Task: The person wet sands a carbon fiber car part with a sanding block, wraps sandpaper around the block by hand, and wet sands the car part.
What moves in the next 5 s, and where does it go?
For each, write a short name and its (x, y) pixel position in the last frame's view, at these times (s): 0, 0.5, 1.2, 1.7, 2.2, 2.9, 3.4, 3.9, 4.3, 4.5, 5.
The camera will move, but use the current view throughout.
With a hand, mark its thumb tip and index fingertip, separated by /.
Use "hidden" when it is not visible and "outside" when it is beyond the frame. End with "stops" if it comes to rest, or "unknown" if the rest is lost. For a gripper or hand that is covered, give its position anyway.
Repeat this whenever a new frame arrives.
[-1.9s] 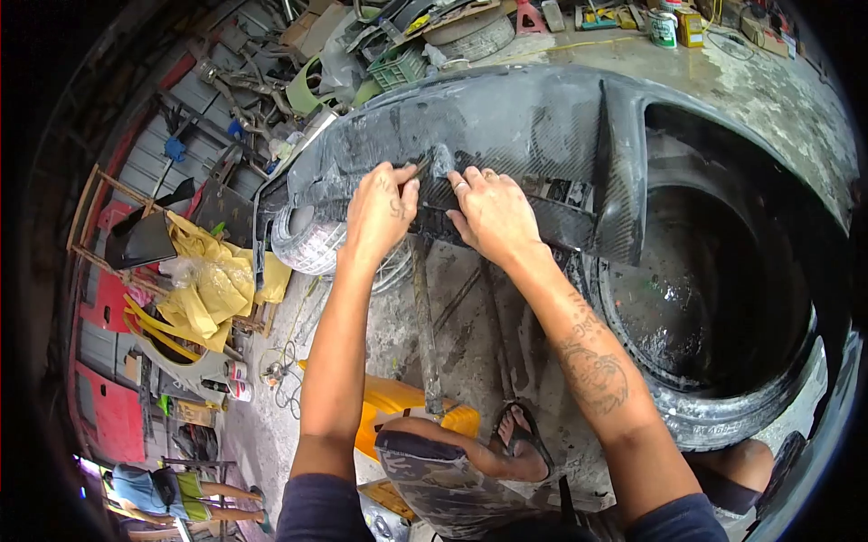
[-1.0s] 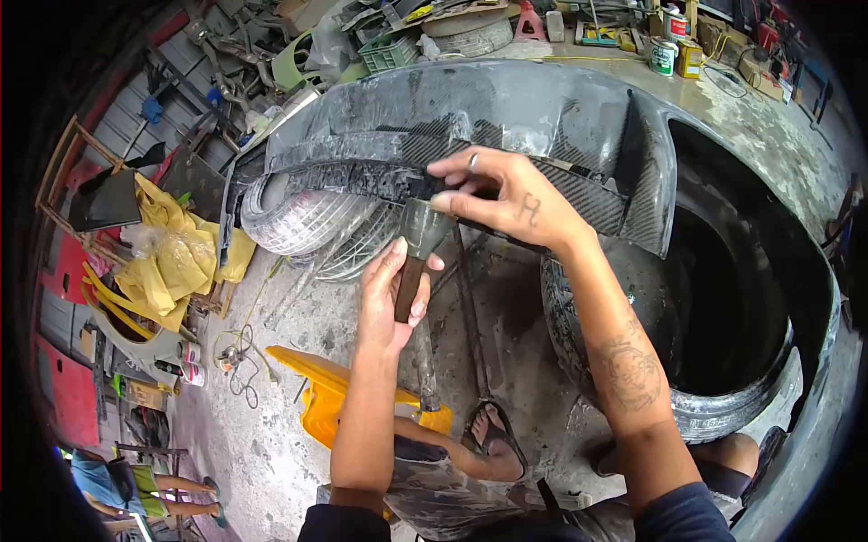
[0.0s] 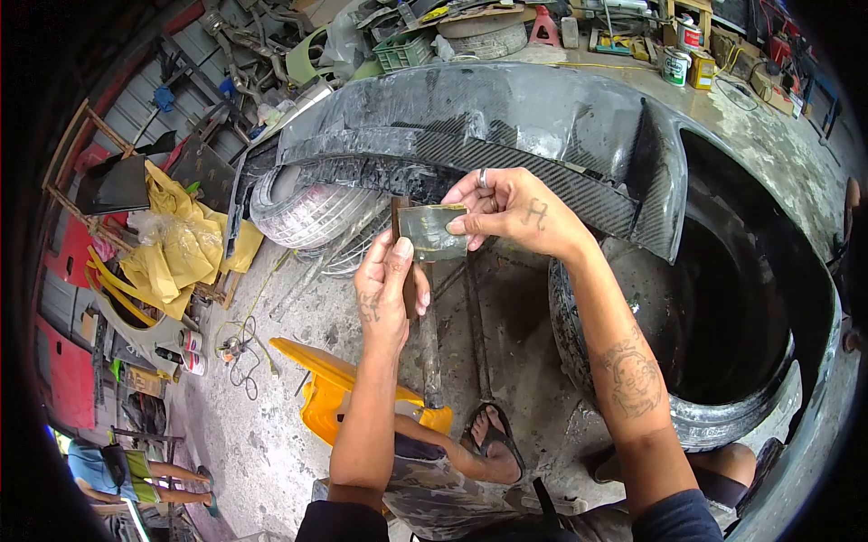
dark green sandpaper piece: (433, 232) (416, 234) (426, 255) (436, 258) (429, 258) (421, 229) (410, 239) (413, 229) (420, 226) (421, 229) (409, 228)
flat brown sanding block: (404, 255) (422, 279) (404, 255) (409, 256) (402, 256) (396, 263) (396, 276) (418, 272) (413, 269) (406, 272) (402, 278)
left hand: (403, 238)/(416, 230) (416, 239)/(427, 233) (388, 237)/(402, 214) (400, 243)/(411, 223) (400, 239)/(407, 221) (367, 236)/(395, 220) (388, 237)/(400, 229) (385, 238)/(422, 236) (378, 237)/(416, 236) (382, 238)/(413, 239) (399, 240)/(393, 215)
right hand: (455, 225)/(448, 204) (435, 238)/(436, 216) (440, 226)/(440, 225) (443, 244)/(431, 224) (433, 226)/(429, 215) (438, 226)/(435, 216) (427, 224)/(433, 211) (434, 202)/(434, 204) (442, 196)/(442, 202) (440, 203)/(442, 207) (424, 222)/(434, 214)

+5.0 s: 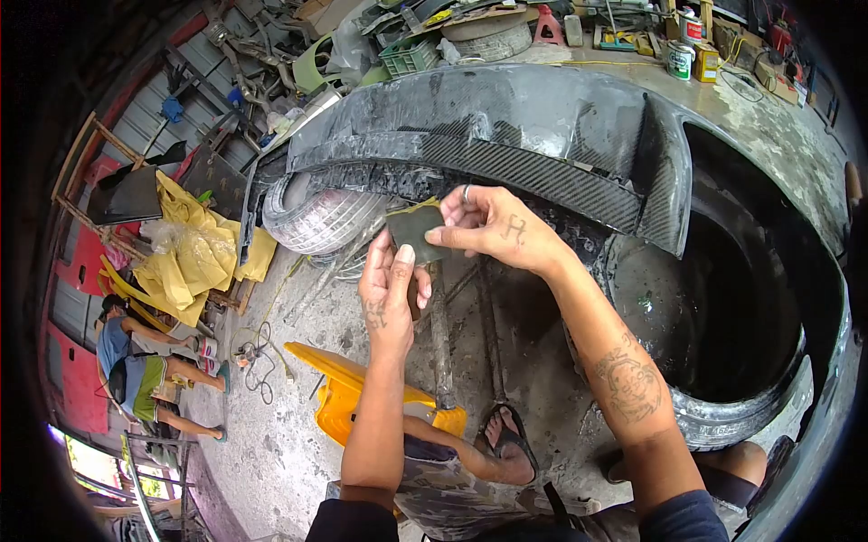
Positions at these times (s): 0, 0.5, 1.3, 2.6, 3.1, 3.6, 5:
dark green sandpaper piece: (416, 233) (430, 248) (429, 249) (406, 247) (406, 241) (409, 242) (417, 250)
flat brown sanding block: (411, 282) (407, 264) (417, 287) (417, 281) (420, 283) (417, 285) (397, 270)
left hand: (407, 245)/(401, 221) (407, 247)/(404, 223) (415, 248)/(418, 236) (379, 247)/(423, 241) (371, 248)/(420, 237) (372, 245)/(419, 232) (406, 252)/(394, 228)
right hand: (430, 227)/(441, 219) (436, 221)/(437, 209) (432, 218)/(439, 216) (432, 222)/(422, 214) (442, 221)/(419, 207) (438, 221)/(417, 210) (423, 227)/(426, 218)

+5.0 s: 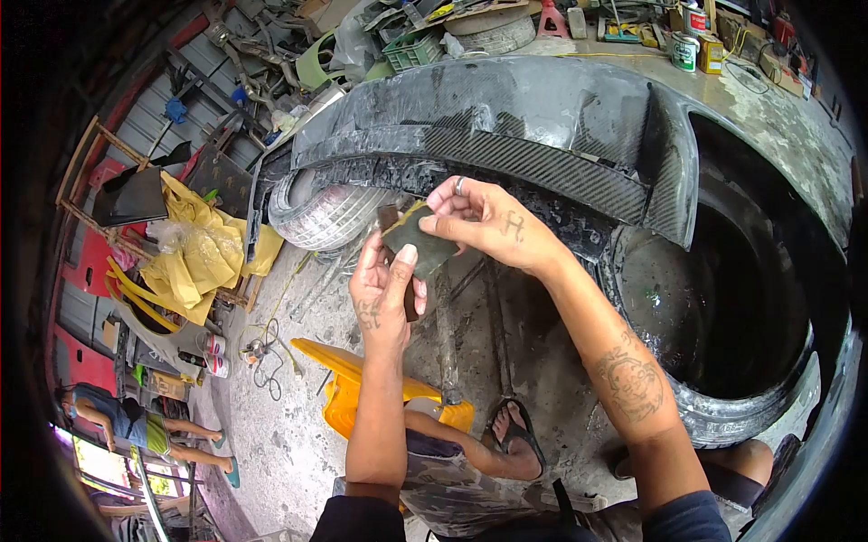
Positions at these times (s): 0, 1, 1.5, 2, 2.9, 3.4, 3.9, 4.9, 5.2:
dark green sandpaper piece: (419, 244) (418, 243) (411, 239) (419, 239) (401, 244) (416, 246) (411, 249) hidden hidden
flat brown sanding block: (400, 264) (411, 276) (416, 277) (417, 283) (410, 285) (416, 286) (406, 268) hidden hidden
left hand: (408, 246)/(397, 222) (382, 241)/(411, 235) (368, 248)/(411, 234) (382, 238)/(421, 231) (384, 248)/(406, 237) (414, 253)/(399, 218) (408, 259)/(402, 249) (414, 391)/(410, 394) (387, 400)/(385, 399)
right hand: (425, 220)/(428, 211) (430, 211)/(434, 213) (432, 212)/(412, 201) (435, 210)/(417, 206) (417, 221)/(426, 211) (410, 233)/(421, 221) (416, 254)/(404, 226) (498, 194)/(514, 140) (516, 187)/(521, 141)

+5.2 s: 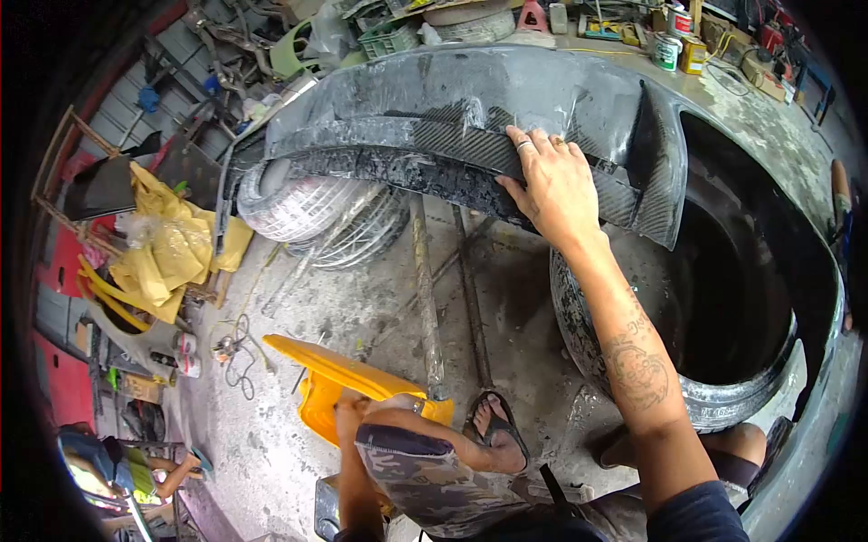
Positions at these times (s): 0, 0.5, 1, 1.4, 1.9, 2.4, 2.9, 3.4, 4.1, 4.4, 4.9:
dark green sandpaper piece: hidden (433, 174) (474, 109) (451, 114) (421, 99) (448, 120) (458, 122) (467, 114) (463, 112) (462, 111) (465, 104)
flat brown sanding block: hidden (417, 191) (431, 151) (441, 125) (438, 128) (435, 131) (447, 137) hidden hidden hidden hidden
left hand: (365, 397)/(363, 395) (430, 185)/(421, 169) (480, 110)/(469, 105) (458, 109)/(445, 110) (429, 93)/(412, 91) (445, 127)/(434, 114) (456, 134)/(449, 122) (464, 127)/(454, 121) (464, 103)/(453, 101) (460, 113)/(453, 115) (465, 104)/(454, 99)

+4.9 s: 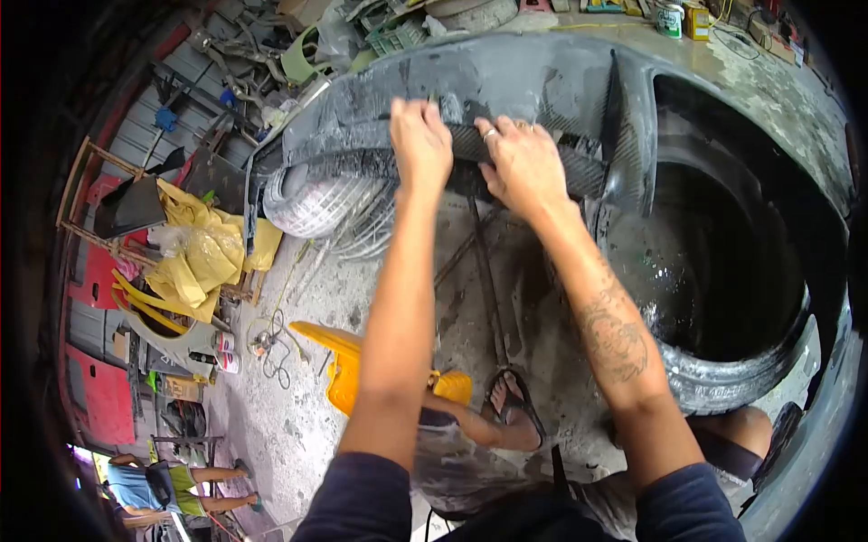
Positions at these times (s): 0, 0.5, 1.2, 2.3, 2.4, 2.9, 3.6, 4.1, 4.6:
dark green sandpaper piece: (434, 102) (432, 114) (394, 105) (433, 112) (434, 115) (417, 102) (437, 117) stops
flat brown sanding block: hidden (421, 128) (388, 121) hidden hidden hidden hidden hidden hidden
left hand: (433, 102)/(425, 98) (428, 122)/(419, 116) (401, 105)/(389, 105) (427, 114)/(419, 110) (424, 118)/(417, 113) (415, 106)/(405, 96) (430, 120)/(427, 114) (425, 123)/(423, 113) (427, 116)/(428, 107)

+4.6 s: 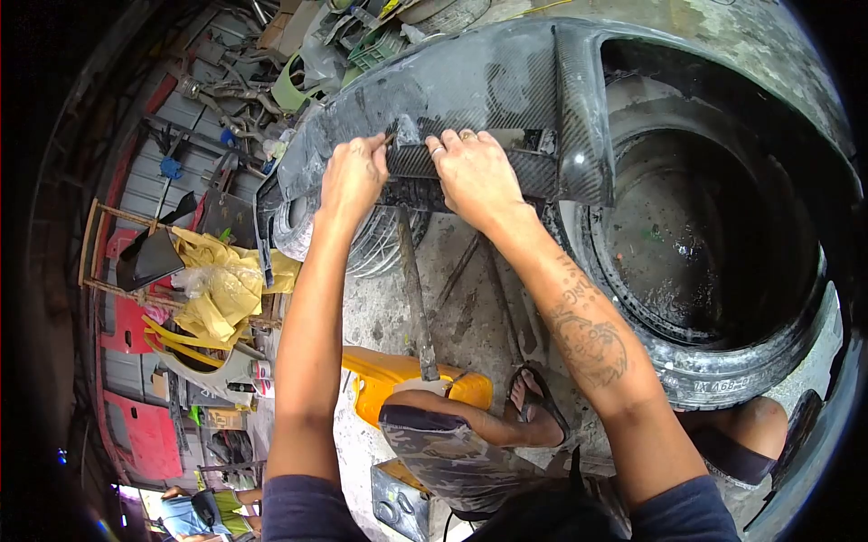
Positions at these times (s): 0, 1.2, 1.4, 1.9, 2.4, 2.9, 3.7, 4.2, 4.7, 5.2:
dark green sandpaper piece: (389, 138) (388, 137) (367, 155) (387, 141) stops
left hand: (380, 142)/(382, 132) (381, 145)/(383, 134) (358, 163)/(364, 150) (377, 148)/(378, 138) (382, 142)/(383, 131) (380, 149)/(381, 137) stops

